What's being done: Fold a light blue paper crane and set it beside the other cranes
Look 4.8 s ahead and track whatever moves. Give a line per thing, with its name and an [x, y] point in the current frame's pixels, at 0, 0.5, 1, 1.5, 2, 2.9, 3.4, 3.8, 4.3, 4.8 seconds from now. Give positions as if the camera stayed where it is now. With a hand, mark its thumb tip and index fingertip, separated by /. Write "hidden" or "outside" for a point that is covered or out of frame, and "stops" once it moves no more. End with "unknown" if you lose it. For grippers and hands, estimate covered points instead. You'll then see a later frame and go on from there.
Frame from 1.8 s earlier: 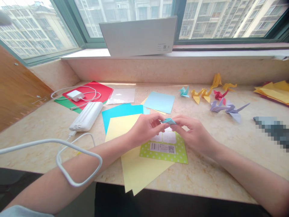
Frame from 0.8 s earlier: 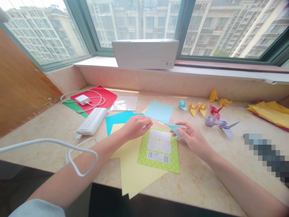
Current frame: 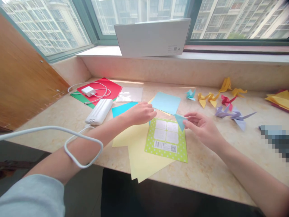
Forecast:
light blue folded origami paper: [180, 121] [177, 125] [177, 125] [178, 124] [177, 125] [170, 131] [166, 127] [167, 129] [173, 122] [176, 123]
left hand: [152, 115]/[149, 118] [153, 120]/[150, 123] [154, 122]/[151, 126] [154, 123]/[151, 126] [155, 123]/[152, 126] [162, 134]/[174, 130] [162, 129]/[169, 120] [162, 127]/[166, 113] [162, 124]/[163, 124] [154, 115]/[158, 115]
right hand: [184, 122]/[183, 118] [180, 127]/[178, 120] [179, 128]/[178, 123] [181, 129]/[180, 126] [180, 129]/[179, 123] [171, 130]/[171, 123] [172, 133]/[166, 130] [174, 135]/[168, 135] [174, 130]/[170, 125] [182, 124]/[179, 117]

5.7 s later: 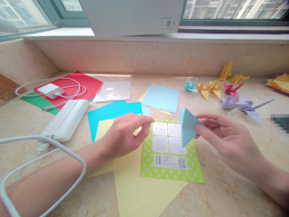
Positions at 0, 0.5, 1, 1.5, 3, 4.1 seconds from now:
light blue folded origami paper: [188, 127] [189, 129] [191, 125] [189, 124] [176, 161] [174, 167]
left hand: [147, 125]/[153, 124] [148, 126]/[153, 126] [150, 128]/[156, 126] [150, 128]/[155, 127] [159, 163]/[167, 170] [164, 179]/[162, 183]
right hand: [196, 129]/[192, 117] [200, 134]/[194, 130] [199, 136]/[197, 128] [197, 134]/[193, 127] [183, 162]/[169, 150] unknown

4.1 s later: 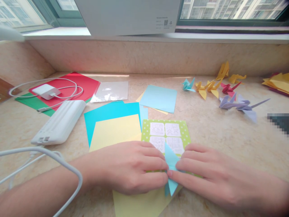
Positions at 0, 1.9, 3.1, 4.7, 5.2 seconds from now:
light blue folded origami paper: [172, 168] [173, 173] [175, 171] [172, 174] [173, 172]
left hand: [162, 181]/[159, 185] [164, 182]/[166, 182] [162, 178]/[157, 185] [161, 184]/[155, 186] [142, 135]/[147, 137]

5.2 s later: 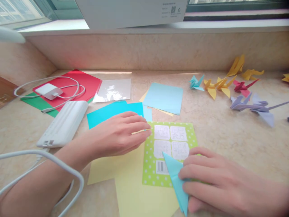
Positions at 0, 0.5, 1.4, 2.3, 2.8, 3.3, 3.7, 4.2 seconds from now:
light blue folded origami paper: [178, 180] [179, 178] [180, 174] [177, 177] stops
left hand: [146, 140]/[151, 142] [150, 145]/[153, 144] stops

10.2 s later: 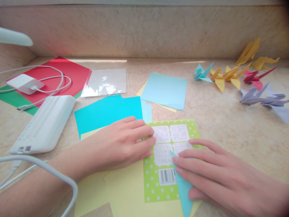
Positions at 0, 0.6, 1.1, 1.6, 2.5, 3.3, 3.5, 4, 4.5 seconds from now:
light blue folded origami paper: [183, 184] [182, 184] [185, 186] [187, 192] [185, 175] [181, 169] [182, 168] [186, 181] [197, 202]
left hand: [150, 148]/[152, 148] [150, 150]/[153, 147] [149, 150]/[151, 148] [147, 146]/[152, 144] [152, 120]/[156, 117] [165, 160]/[175, 150] [172, 172]/[181, 157] [184, 194]/[188, 174] outside/[192, 187]
right hand: [192, 193]/[177, 173] [192, 193]/[178, 174] [201, 187]/[184, 181] [208, 210]/[191, 208] [196, 184]/[182, 165] [191, 164]/[180, 155] [193, 158]/[188, 168] [194, 168]/[187, 172] [209, 192]/[197, 200]

